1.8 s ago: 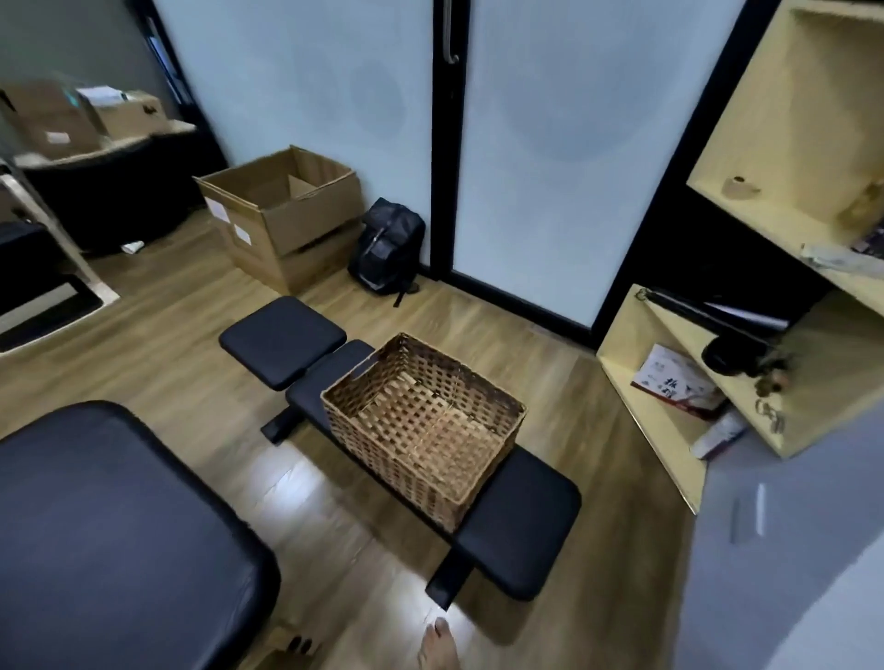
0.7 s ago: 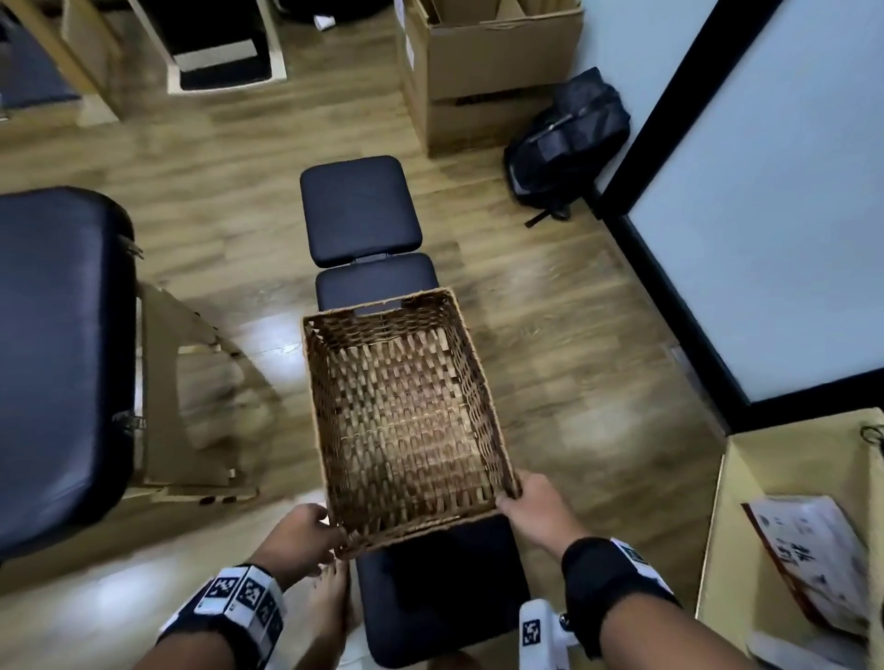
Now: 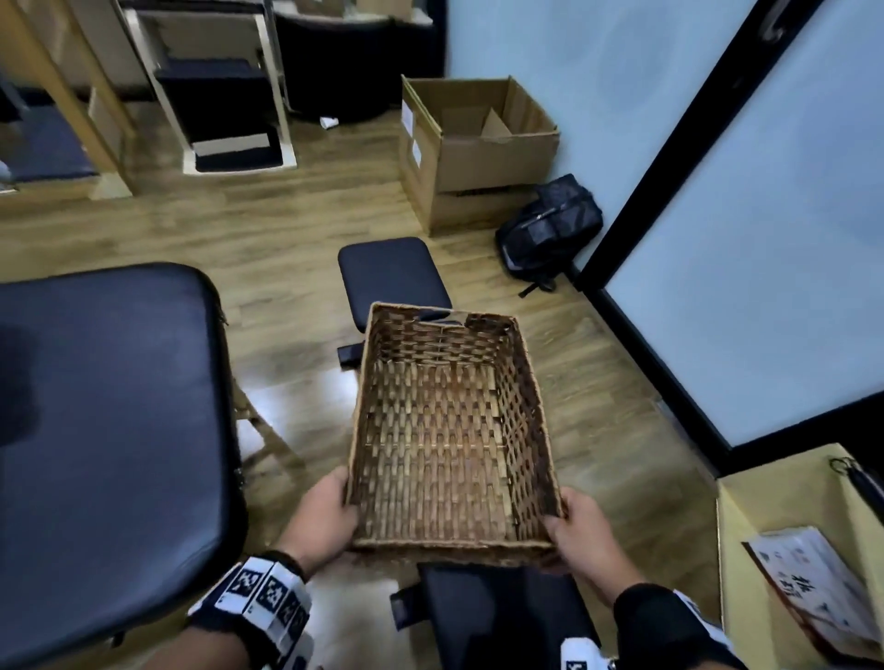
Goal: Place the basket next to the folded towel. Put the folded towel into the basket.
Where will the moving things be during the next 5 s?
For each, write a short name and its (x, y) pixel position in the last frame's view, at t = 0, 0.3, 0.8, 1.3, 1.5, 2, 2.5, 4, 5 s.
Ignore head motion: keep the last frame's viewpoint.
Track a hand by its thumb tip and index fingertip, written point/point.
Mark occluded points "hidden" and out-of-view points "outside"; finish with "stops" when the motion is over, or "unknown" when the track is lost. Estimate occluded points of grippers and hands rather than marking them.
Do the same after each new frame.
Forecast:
brown wicker basket: (446, 435) (354, 342) (48, 410) (21, 364) (22, 349) outside outside (17, 343) (17, 343)
left hand: (360, 510)/(376, 489) (184, 447)/(195, 431) outside outside outside outside outside outside outside
right hand: (553, 524)/(538, 510) (457, 459)/(438, 448) (160, 440)/(141, 441) (96, 392)/(90, 314) (65, 375)/(84, 323) outside outside outside outside

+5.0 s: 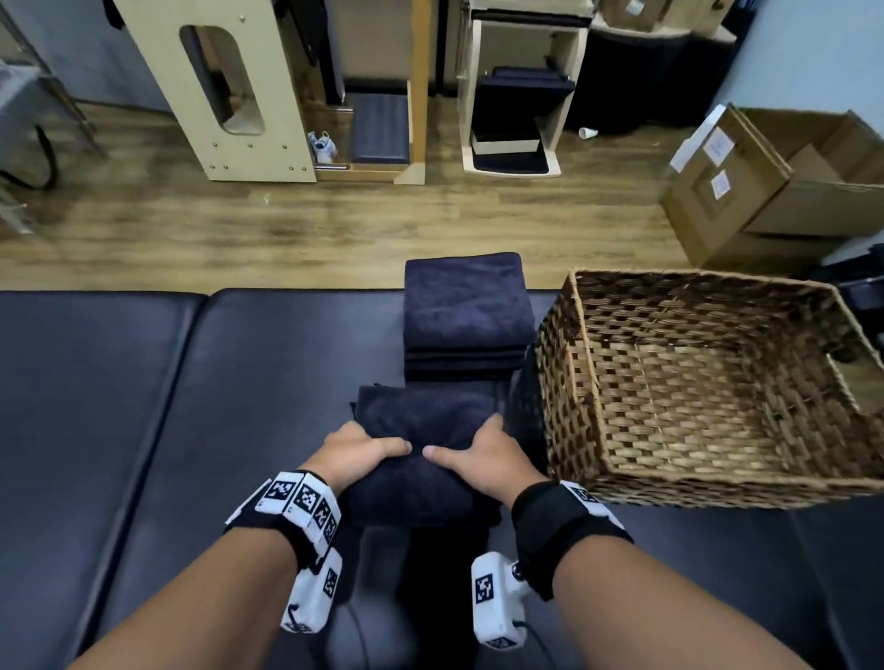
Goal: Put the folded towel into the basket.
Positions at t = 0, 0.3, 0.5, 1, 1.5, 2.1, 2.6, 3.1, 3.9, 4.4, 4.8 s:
stack of folded navy towels: (421, 452) (412, 458) (413, 454) (510, 323) (755, 337) (673, 350) (656, 358) (654, 364) (656, 340) stops
left hand: (414, 445)/(399, 439) (402, 458)/(390, 445) (397, 454)/(392, 443) (498, 315)/(480, 301) (760, 321)/(716, 310) (669, 337)/(665, 336) (628, 320)/(618, 311) (649, 374)/(603, 320) (474, 311)/(458, 318) (455, 291)/(428, 315) (458, 308)/(436, 318)
right hand: (420, 449)/(496, 417) (416, 458)/(488, 412) (416, 455)/(467, 412) (532, 334)/(542, 292) (783, 332)/(769, 320) (677, 350)/(657, 337) (650, 337)/(677, 328) (664, 374)/(660, 327) (530, 271)/(546, 283) (460, 293)/(481, 306) (452, 308)/(474, 308)

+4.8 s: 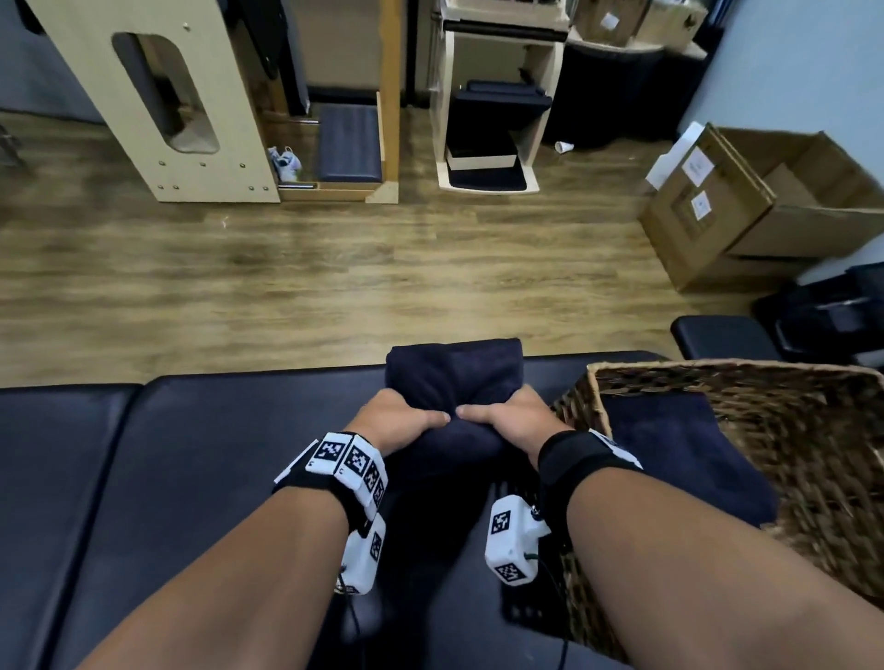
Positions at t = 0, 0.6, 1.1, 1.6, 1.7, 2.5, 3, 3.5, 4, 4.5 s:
stack of folded navy towels: (453, 405) (436, 430) (558, 352) outside outside (823, 454) (792, 465) (842, 482) (817, 478) (840, 482)
left hand: (455, 415)/(427, 416) (432, 442)/(412, 439) (570, 343)/(523, 339) outside outside outside/(761, 453) (830, 444)/(726, 429) (812, 453)/(767, 394) (793, 491)/(732, 410) (784, 465)/(742, 429)
right hand: (447, 412)/(471, 399) (440, 439)/(460, 429) (593, 351)/(593, 345) outside outside (870, 448)/(883, 422) (876, 450)/(861, 416) outside/(869, 456) outside/(832, 462) (880, 517)/(839, 471)

